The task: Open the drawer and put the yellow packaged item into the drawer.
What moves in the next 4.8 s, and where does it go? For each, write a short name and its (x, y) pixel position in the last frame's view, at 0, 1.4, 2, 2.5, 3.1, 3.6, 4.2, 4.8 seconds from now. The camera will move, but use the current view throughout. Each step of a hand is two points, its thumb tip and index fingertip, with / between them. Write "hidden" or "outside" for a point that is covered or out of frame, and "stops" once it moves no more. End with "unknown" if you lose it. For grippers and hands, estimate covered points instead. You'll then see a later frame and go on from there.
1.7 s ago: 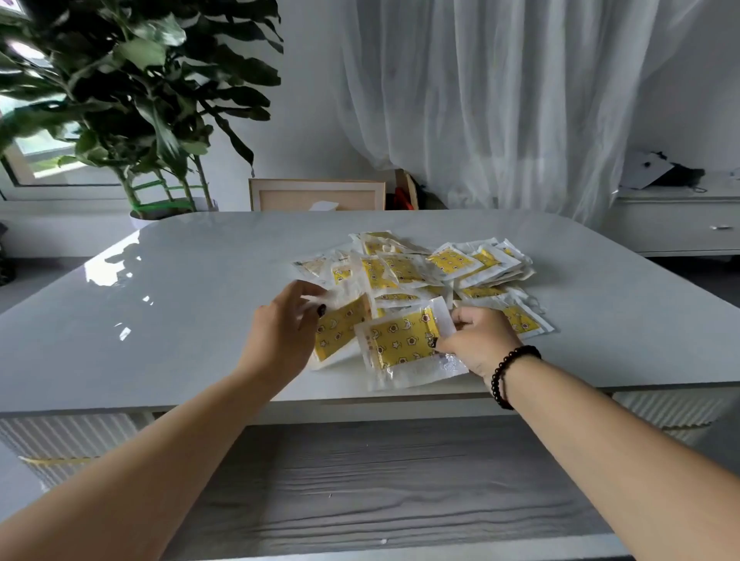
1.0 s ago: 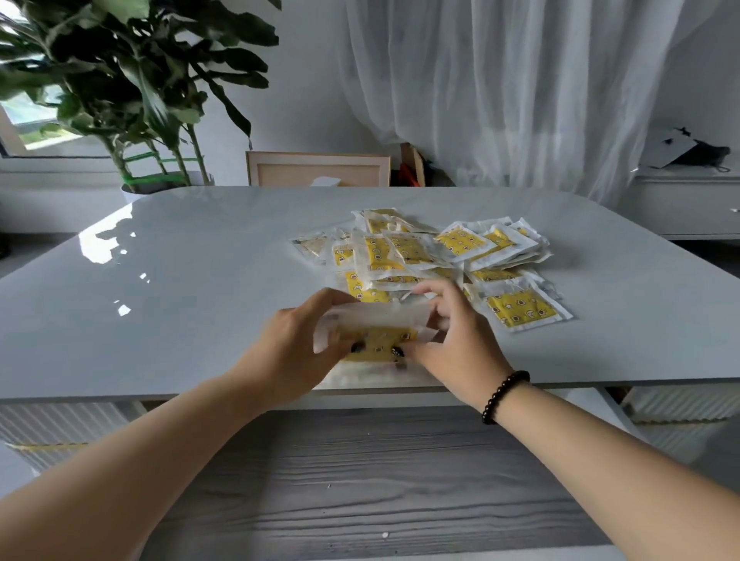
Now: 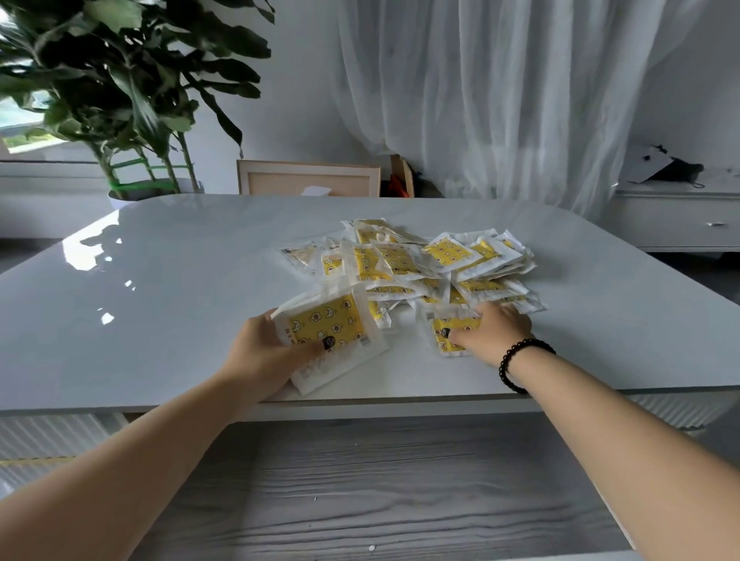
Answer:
bunch of yellow packets: (326, 325) (316, 308) (308, 305) (316, 322) (321, 347) (317, 341) (321, 338) (315, 333)
bunch of yellow packets: (400, 261) (407, 258) (392, 273) (380, 350) (391, 347) (386, 351) (383, 346) (367, 341)
left hand: (330, 342)/(322, 322) (312, 321)/(301, 298) (306, 321)/(296, 297) (321, 344)/(337, 334) (349, 365)/(349, 341) (349, 339)/(317, 364) (348, 352)/(339, 331) (334, 357)/(329, 333)
right hand: (444, 334)/(472, 319) (410, 257)/(417, 254) (389, 280)/(416, 275) (384, 361)/(385, 305) (390, 352)/(414, 312) (400, 333)/(412, 295) (394, 326)/(396, 312) (385, 347)/(381, 326)

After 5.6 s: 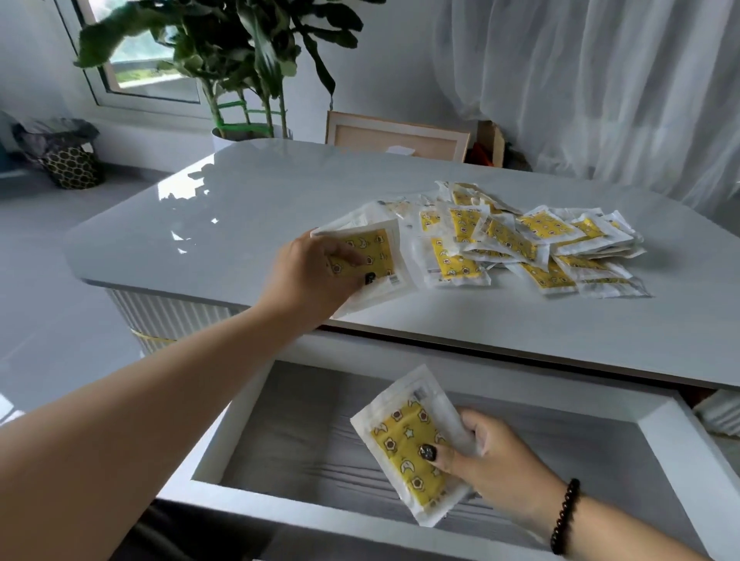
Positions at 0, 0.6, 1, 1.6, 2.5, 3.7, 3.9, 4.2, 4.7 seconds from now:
bunch of yellow packets: (362, 257) (310, 276) (298, 261) (301, 273) (382, 358) (338, 412) stops
bunch of yellow packets: (413, 449) (293, 407) (281, 397) (275, 409) stops
bunch of yellow packets: (509, 239) (509, 239) (509, 239) (509, 239) (509, 239) (509, 239) (509, 239) (509, 239) (492, 240)
left hand: (362, 272)/(363, 262) (310, 291)/(315, 279) (301, 276)/(304, 262) (307, 289)/(302, 266) (377, 343)/(375, 346) (297, 348)/(293, 353) (301, 342)/(298, 347) (312, 316)/(323, 322) (359, 286)/(368, 291)
right hand: (427, 452)/(420, 432) (287, 405)/(306, 411) (289, 394)/(301, 401) (296, 353)/(304, 376) (417, 333)/(413, 338) (339, 395)/(370, 390) (338, 400)/(362, 394) (358, 398)/(370, 406) (461, 258)/(490, 232)

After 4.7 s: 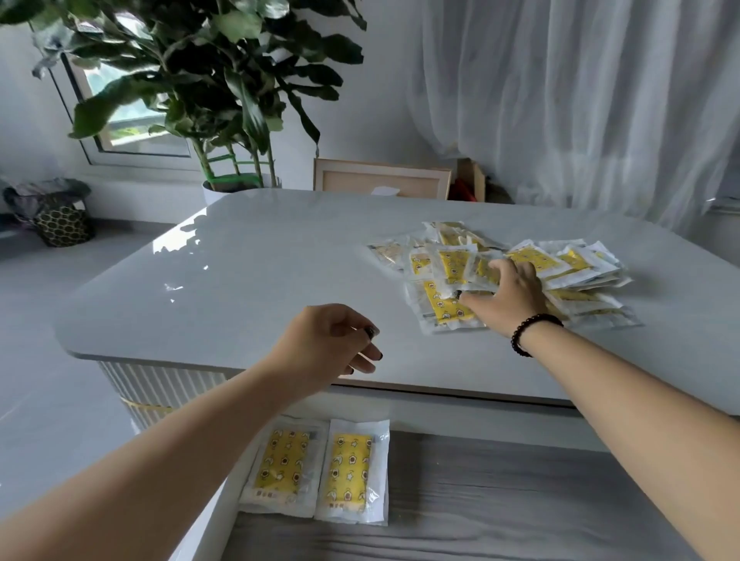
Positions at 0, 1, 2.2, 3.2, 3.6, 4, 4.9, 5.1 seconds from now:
bunch of yellow packets: (490, 272) (454, 297) (562, 323) (529, 378) (557, 337) (512, 323) (491, 340) (487, 321)
bunch of yellow packets: (454, 265) (454, 265) (468, 276) (449, 353) (396, 310) (446, 376) (424, 350) (422, 318)
left hand: (364, 332)/(374, 336) (382, 344)/(392, 338) (467, 292)/(462, 270) (428, 333)/(437, 358) (403, 326)/(380, 291) (437, 357)/(451, 343) (433, 335)/(428, 331) (434, 330)/(433, 317)
right hand: (462, 294)/(488, 265) (481, 308)/(456, 277) (590, 325)/(567, 278) (538, 371)/(518, 356) (568, 334)/(565, 286) (525, 330)/(535, 284) (496, 344)/(503, 298) (499, 327)/(504, 294)

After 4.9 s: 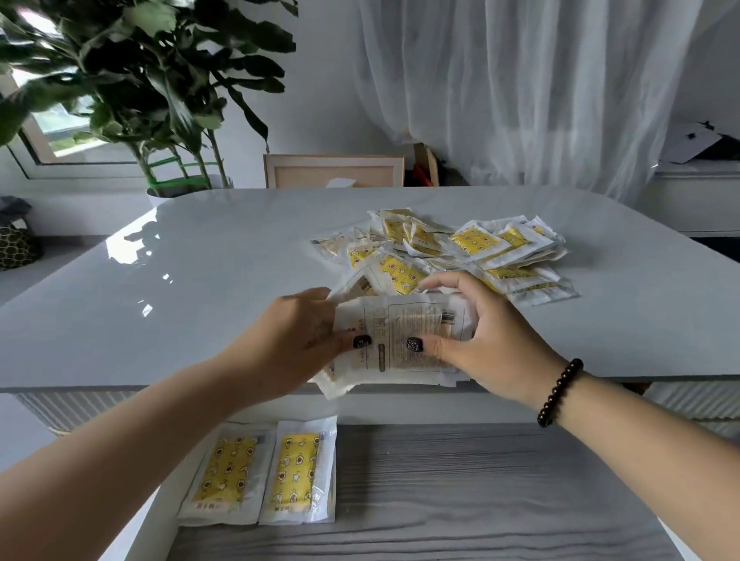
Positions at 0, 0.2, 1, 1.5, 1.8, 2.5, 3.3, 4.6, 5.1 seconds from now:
bunch of yellow packets: (407, 335) (403, 315) (434, 312) (435, 310) (429, 313) (371, 336) (372, 374) (357, 466) (367, 482)
bunch of yellow packets: (341, 353) (336, 320) (326, 308) (328, 314) (330, 321) (331, 385) (312, 404) (262, 405) (301, 405)
left hand: (354, 336)/(352, 331) (352, 331)/(354, 316) (320, 325)/(333, 249) (321, 333)/(309, 304) (328, 333)/(353, 299) (346, 316)/(372, 338) (353, 349)/(373, 350) (270, 394)/(287, 385) (291, 399)/(317, 367)
right hand: (413, 338)/(417, 291) (420, 320)/(420, 287) (447, 321)/(444, 274) (445, 326)/(444, 282) (439, 329)/(441, 295) (414, 364)/(379, 345) (394, 365)/(381, 347) (368, 457)/(382, 459) (398, 433)/(408, 447)

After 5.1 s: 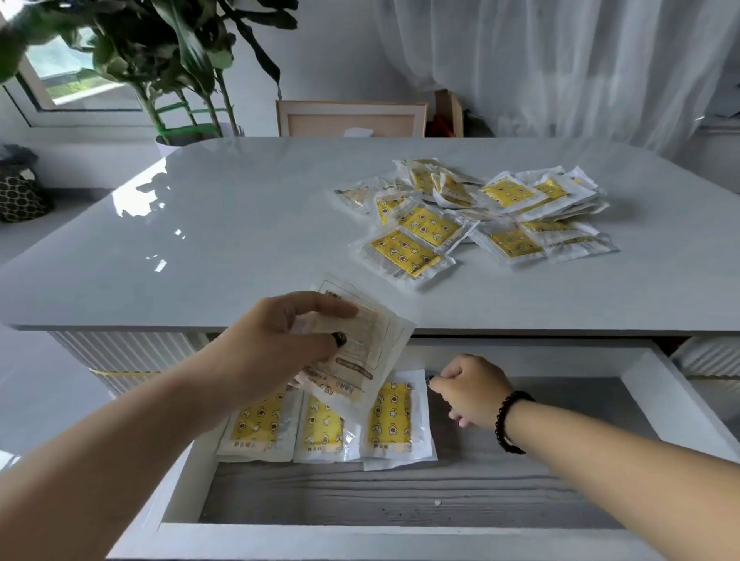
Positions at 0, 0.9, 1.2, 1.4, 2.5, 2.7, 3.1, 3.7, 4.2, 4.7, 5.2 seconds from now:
bunch of yellow packets: (353, 347) (438, 352) (445, 342) (438, 370) (458, 409) (459, 413) (461, 417) (464, 408) stops
yellow packet: (406, 253) (406, 253) (406, 253) (406, 253) (406, 253) (406, 253) (406, 253) (406, 253) (413, 254) (390, 275) (398, 315)
yellow packet: (515, 242) (515, 242) (515, 242) (515, 242) (515, 242) (515, 242) (515, 242) (515, 242) (519, 242) (500, 276) (480, 304)
left hand: (337, 342)/(366, 310) (401, 344)/(398, 312) (394, 330)/(424, 315) (407, 365)/(398, 321) (417, 461)/(429, 390) (421, 461)/(431, 392) (433, 436)/(433, 383) (440, 261)/(433, 245) (425, 269)/(378, 222) (383, 266)/(378, 262) (391, 318)/(354, 270)
right hand: (434, 382)/(444, 395) (483, 377)/(448, 353) (474, 362)/(470, 342) (451, 397)/(446, 372) (455, 402)/(467, 396) (461, 403)/(473, 401) (468, 394)/(487, 390) (555, 283)/(551, 289) (511, 276)/(511, 241) (485, 306)/(481, 271) (496, 324)/(461, 297)

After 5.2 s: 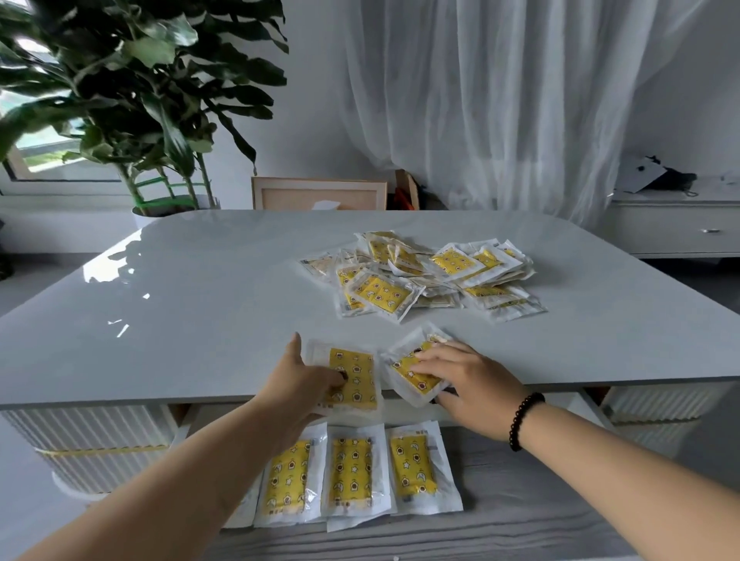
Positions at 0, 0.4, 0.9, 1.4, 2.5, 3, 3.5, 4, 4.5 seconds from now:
yellow packet: (349, 378) (358, 378) (363, 366) (364, 366) (358, 368) (336, 356) (337, 345) (350, 341) (334, 359)
yellow packet: (421, 365) (364, 375) (366, 365) (365, 365) (359, 366) (336, 354) (336, 344) (349, 340) hidden
bunch of yellow packets: (499, 298) (499, 298) (499, 298) (475, 307) (426, 339) (414, 341) (443, 304) (430, 323) (386, 338)
left hand: (342, 382)/(311, 339) (340, 346)/(357, 355) (343, 369)/(349, 349) (343, 368)/(349, 348) (337, 371)/(342, 351) (313, 363)/(313, 343) (319, 346)/(325, 329) (341, 340)/(354, 334) (354, 328)/(339, 337)
right hand: (435, 383)/(405, 360) (386, 367)/(368, 351) (449, 333)/(445, 309) (433, 348)/(442, 316) (417, 349)/(432, 315) (410, 357)/(406, 323) (439, 325)/(453, 302) (418, 316)/(416, 313) (383, 328)/(377, 332)

